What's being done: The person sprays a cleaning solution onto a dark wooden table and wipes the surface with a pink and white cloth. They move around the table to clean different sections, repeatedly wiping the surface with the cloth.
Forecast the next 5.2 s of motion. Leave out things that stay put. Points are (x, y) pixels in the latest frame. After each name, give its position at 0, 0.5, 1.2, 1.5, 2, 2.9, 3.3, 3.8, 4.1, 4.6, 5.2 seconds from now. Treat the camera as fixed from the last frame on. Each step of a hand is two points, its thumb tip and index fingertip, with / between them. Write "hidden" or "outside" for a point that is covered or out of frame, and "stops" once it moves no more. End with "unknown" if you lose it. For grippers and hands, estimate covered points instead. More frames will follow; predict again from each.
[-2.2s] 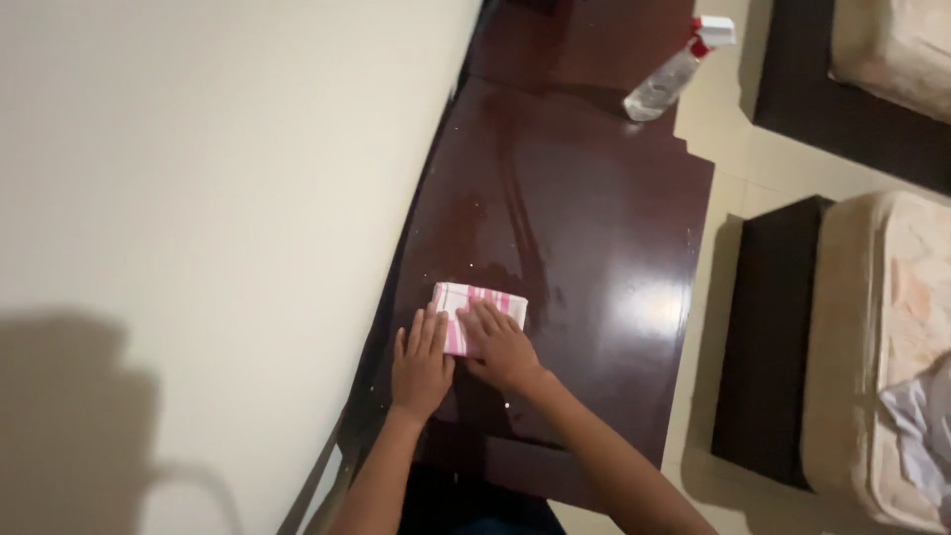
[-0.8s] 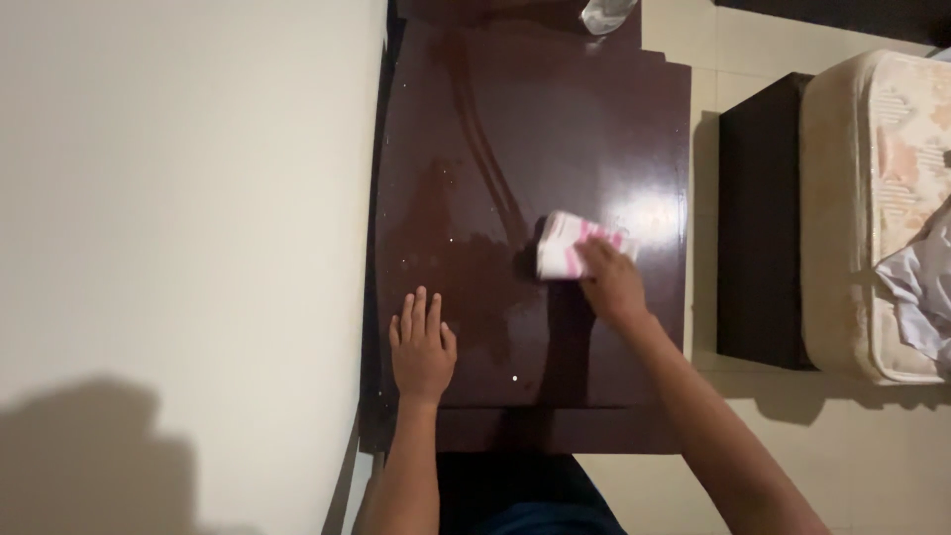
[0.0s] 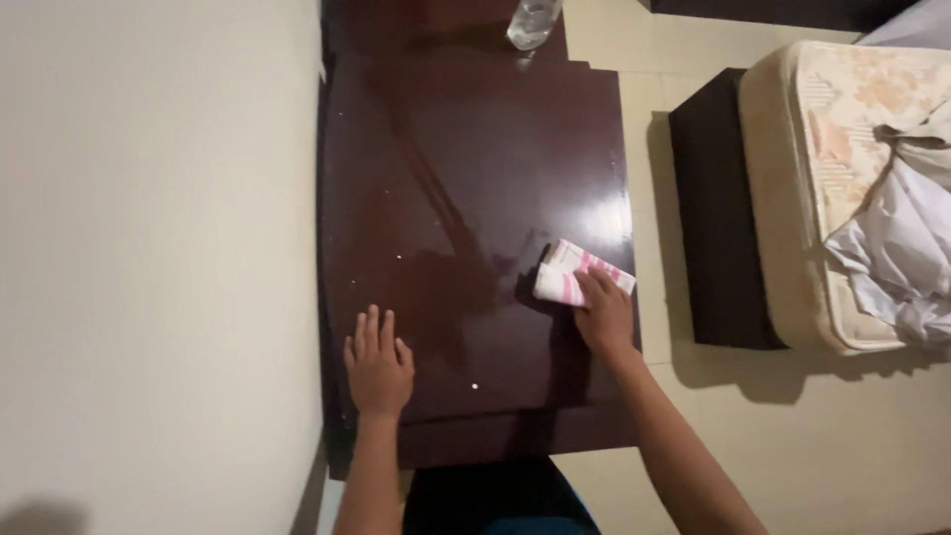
pink and white cloth: (582, 276) (583, 267) (593, 196) (578, 194) (605, 256) (581, 214) (579, 280) (593, 307) (600, 254) (608, 303) (625, 273)
left hand: (398, 339)/(387, 311) (465, 307)/(455, 273) (515, 273)/(501, 239) (516, 268)/(500, 233) (518, 266)/(501, 232) (523, 263)/(507, 227) (528, 266)/(514, 229) (521, 266)/(504, 232) (517, 272)/(495, 239) (522, 278)/(494, 243) (533, 283)/(506, 237)
right hand: (582, 307)/(578, 274) (570, 296)/(580, 260) (598, 209)/(586, 187) (582, 211)/(569, 186) (606, 261)/(594, 244) (576, 222)/(571, 206) (582, 285)/(570, 266) (599, 312)/(582, 295) (603, 260)/(593, 246) (615, 309)/(598, 295) (628, 287)/(616, 264)

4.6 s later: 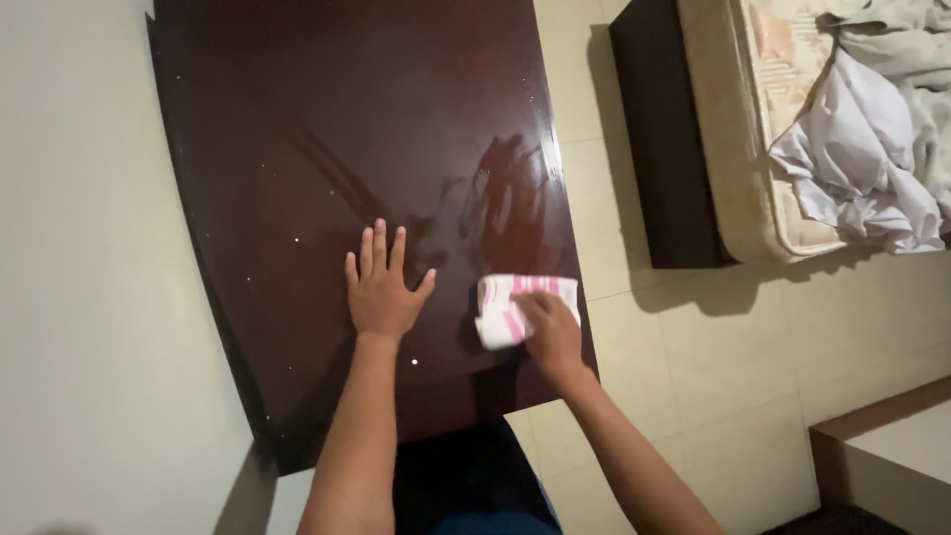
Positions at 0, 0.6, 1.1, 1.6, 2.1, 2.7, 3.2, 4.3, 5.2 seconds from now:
pink and white cloth: (526, 308) (548, 275) (539, 308) (543, 311) (546, 300) (543, 290) (545, 246) (519, 61) (503, 38)
left hand: (431, 273)/(399, 228) (444, 279)/(416, 222) (434, 277)/(414, 220) (460, 257)/(440, 210) (464, 260)/(441, 214) (457, 242)/(429, 200) (452, 225)/(428, 194) (461, 208)/(442, 170) (459, 213)/(442, 176)
right hand: (533, 314)/(515, 298) (551, 290)/(540, 264) (544, 315)/(532, 294) (544, 320)/(535, 300) (551, 310)/(538, 287) (546, 301)/(535, 278) (553, 261)/(537, 235) (531, 78)/(516, 51) (515, 62)/(495, 29)

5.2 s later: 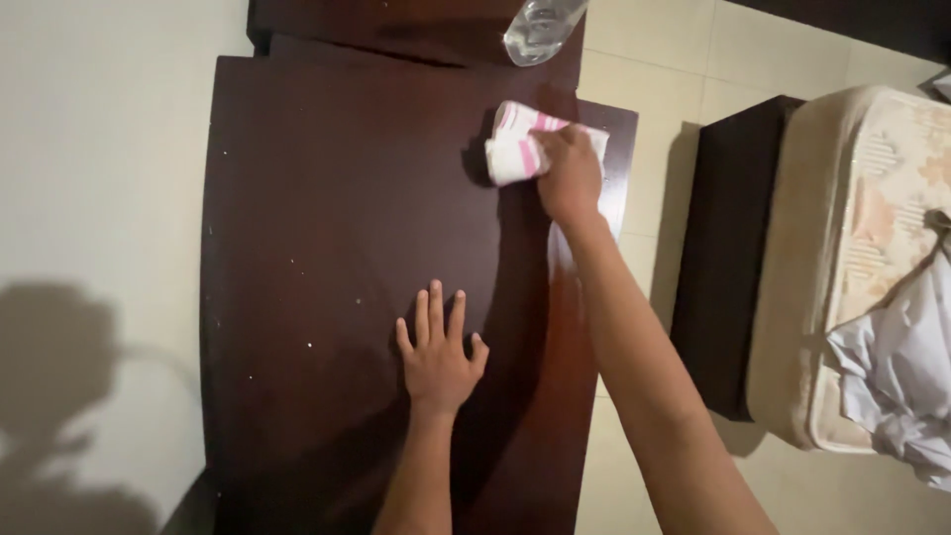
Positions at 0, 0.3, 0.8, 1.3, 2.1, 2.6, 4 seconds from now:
pink and white cloth: (542, 144) (537, 255) (543, 388) (532, 386) (579, 433) (573, 451) (547, 427)
left hand: (472, 336)/(458, 294) (475, 357)/(458, 312) (469, 388)/(459, 341) (454, 442)/(442, 380) (414, 460)/(375, 397) (434, 443)/(383, 373) (396, 421)/(370, 363)
right hand: (553, 170)/(535, 134) (543, 265)/(529, 243) (547, 405)/(533, 375) (542, 403)/(523, 372) (581, 459)/(571, 420) (575, 471)/(561, 436) (537, 453)/(533, 402)

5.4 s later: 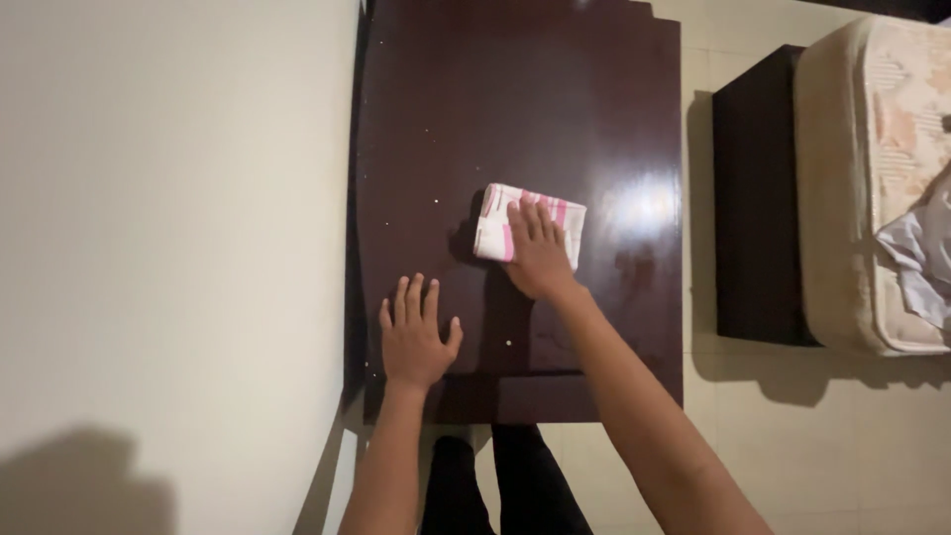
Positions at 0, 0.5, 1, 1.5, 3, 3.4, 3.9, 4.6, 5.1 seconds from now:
pink and white cloth: (530, 227) (535, 318) (589, 347) (592, 350) (517, 336) (440, 333) (441, 347) (438, 293) (439, 365)
left hand: (452, 319)/(432, 282) (448, 330)/(428, 292) (453, 329)/(430, 292) (438, 327)/(414, 291) (408, 354)/(389, 315) (444, 374)/(408, 321) (436, 371)/(441, 327) (433, 313)/(442, 275) (427, 384)/(444, 344)
right hand: (508, 261)/(514, 203) (517, 354)/(516, 296) (579, 371)/(574, 326) (599, 373)/(576, 333) (521, 362)/(491, 320) (434, 374)/(413, 318) (515, 330)/(525, 287) (518, 353)/(529, 313) (515, 357)/(527, 316)

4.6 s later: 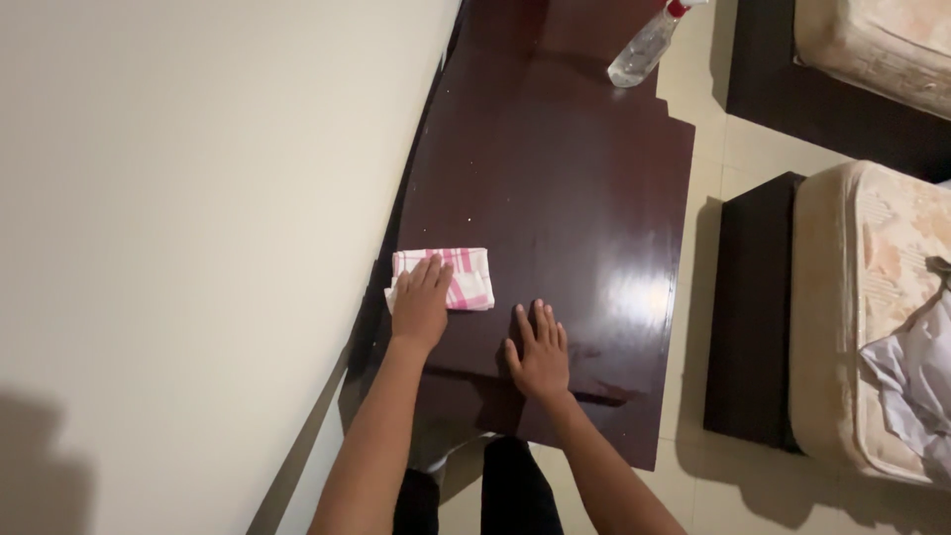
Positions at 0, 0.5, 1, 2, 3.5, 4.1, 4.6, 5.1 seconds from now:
pink and white cloth: (441, 279) (436, 342) (438, 323) (438, 313) (428, 360) (434, 332) (442, 326) (451, 328)
left hand: (435, 296)/(447, 263) (424, 358)/(442, 323) (431, 352)/(446, 311) (433, 342)/(443, 299) (417, 383)/(435, 344) (427, 359)/(439, 319) (435, 350)/(447, 312) (446, 352)/(455, 314)

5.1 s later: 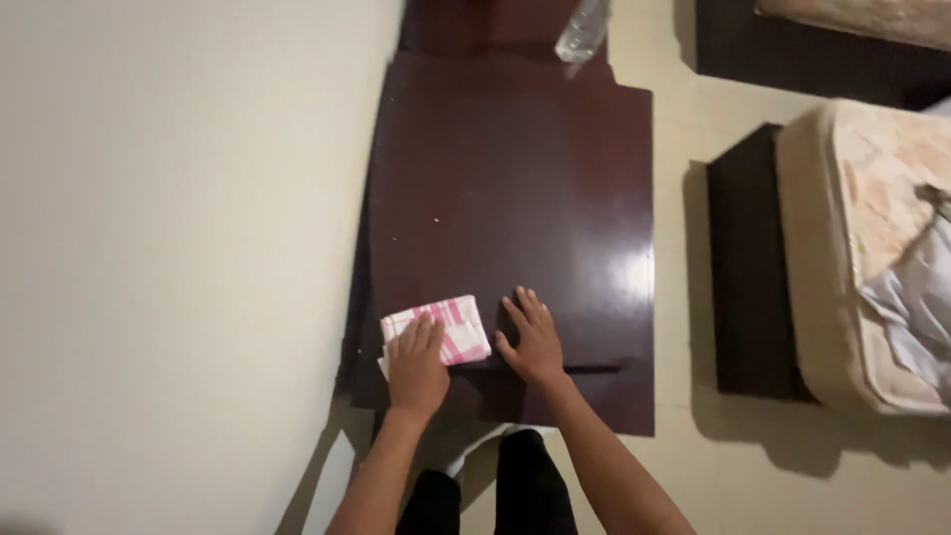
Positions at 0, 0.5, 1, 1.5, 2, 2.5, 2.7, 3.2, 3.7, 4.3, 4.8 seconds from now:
pink and white cloth: (435, 333) (518, 323) (527, 317) (622, 290) (548, 323) (612, 307) (612, 318) (612, 320) (582, 290) (580, 250) (579, 184)
left hand: (433, 358)/(437, 319) (511, 344)/(523, 313) (477, 321)/(457, 287) (476, 316)/(459, 280) (474, 314)/(458, 278) (471, 311)/(454, 275) (467, 310)/(452, 274) (487, 312)/(460, 281) (506, 319)/(483, 286) stops
right hand: (499, 334)/(506, 296) (530, 370)/(530, 328) (521, 349)/(508, 306) (616, 309)/(606, 279) (556, 347)/(532, 318) (605, 321)/(599, 298) (607, 338)/(599, 309) (608, 344)/(598, 309) (589, 309)/(566, 275) (566, 282)/(567, 235) (562, 215)/(570, 170)

